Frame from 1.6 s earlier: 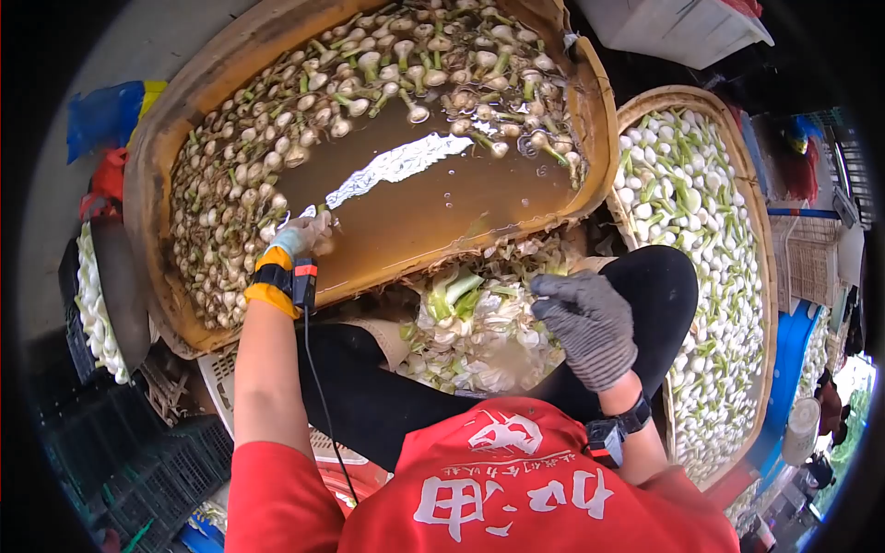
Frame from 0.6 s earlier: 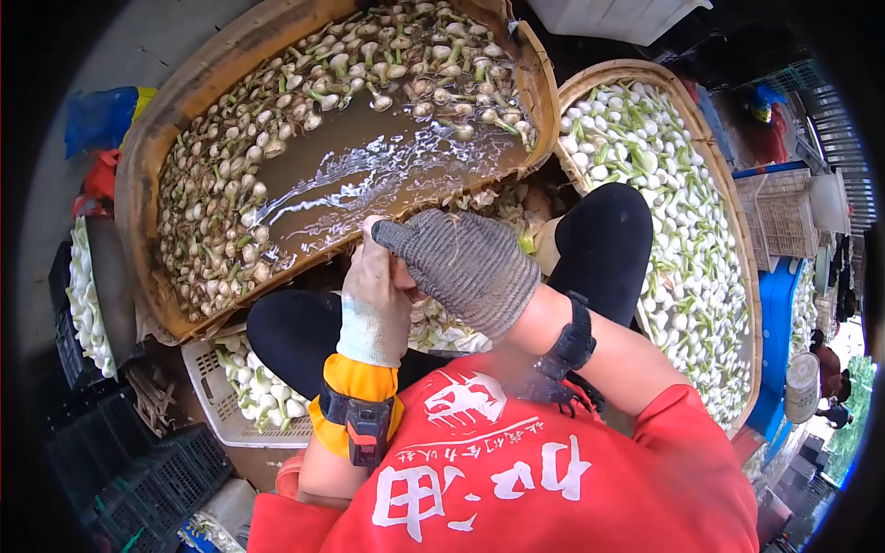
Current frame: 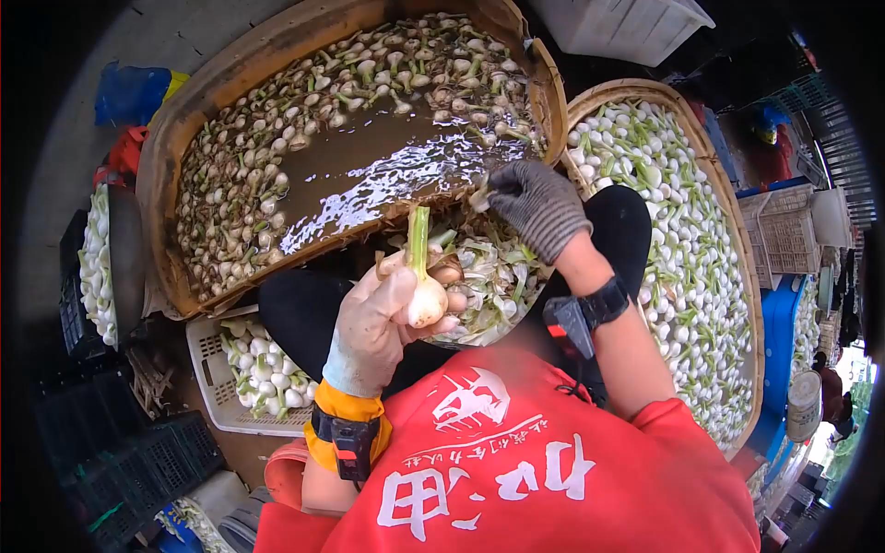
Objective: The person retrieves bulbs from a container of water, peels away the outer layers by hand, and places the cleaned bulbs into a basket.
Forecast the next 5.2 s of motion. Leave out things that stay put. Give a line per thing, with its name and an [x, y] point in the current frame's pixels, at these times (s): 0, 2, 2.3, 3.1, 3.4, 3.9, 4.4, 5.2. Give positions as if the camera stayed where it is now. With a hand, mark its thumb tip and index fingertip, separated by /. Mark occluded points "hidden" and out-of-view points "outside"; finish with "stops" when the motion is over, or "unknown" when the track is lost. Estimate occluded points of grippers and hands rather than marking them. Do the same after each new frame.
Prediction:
garlic bulb with green stem: [425, 296] [223, 321] hidden hidden hidden hidden hidden hidden
garlic bulb with green stem: hidden hidden hidden [338, 189] [410, 185] [427, 213] [427, 266] [486, 235]
left hand: [395, 260]/[432, 253] [197, 291]/[205, 297] [230, 249]/[238, 250] [334, 159]/[350, 185] [394, 151]/[423, 143] [395, 192]/[413, 168] [423, 245]/[441, 228] [360, 237]/[374, 233]
right hand: [495, 202]/[498, 181] [462, 238]/[462, 233] [439, 247]/[440, 246] [449, 219]/[450, 216] [437, 181]/[436, 163] [446, 223]/[449, 198] [471, 182]/[467, 173] [527, 207]/[519, 185]

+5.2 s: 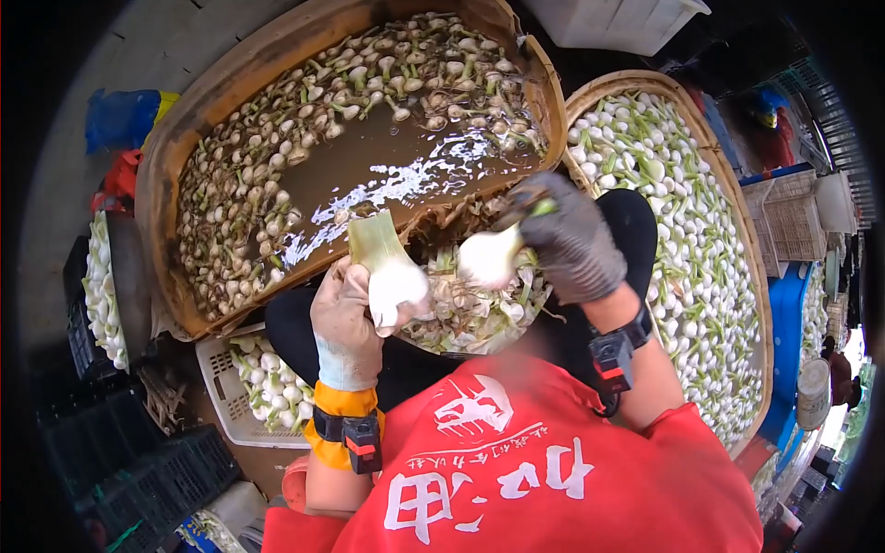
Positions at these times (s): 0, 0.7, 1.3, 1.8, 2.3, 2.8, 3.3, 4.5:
garlic bulb with green stem: hidden [348, 199] [388, 195] [421, 260] [415, 321] [444, 335] [453, 326] [314, 248]
left hand: [361, 265]/[375, 258] [355, 202]/[353, 187] [350, 175]/[403, 187] [399, 242]/[422, 258] [399, 303]/[435, 291] [437, 316]/[454, 299] [435, 285]/[440, 277] [314, 247]/[322, 230]
right hand: [529, 227]/[520, 203] [478, 293]/[475, 264] [439, 217]/[435, 199] [442, 267]/[445, 251] [504, 157]/[515, 144] [436, 290]/[461, 277] [472, 314]/[463, 288] [456, 225]/[456, 220]

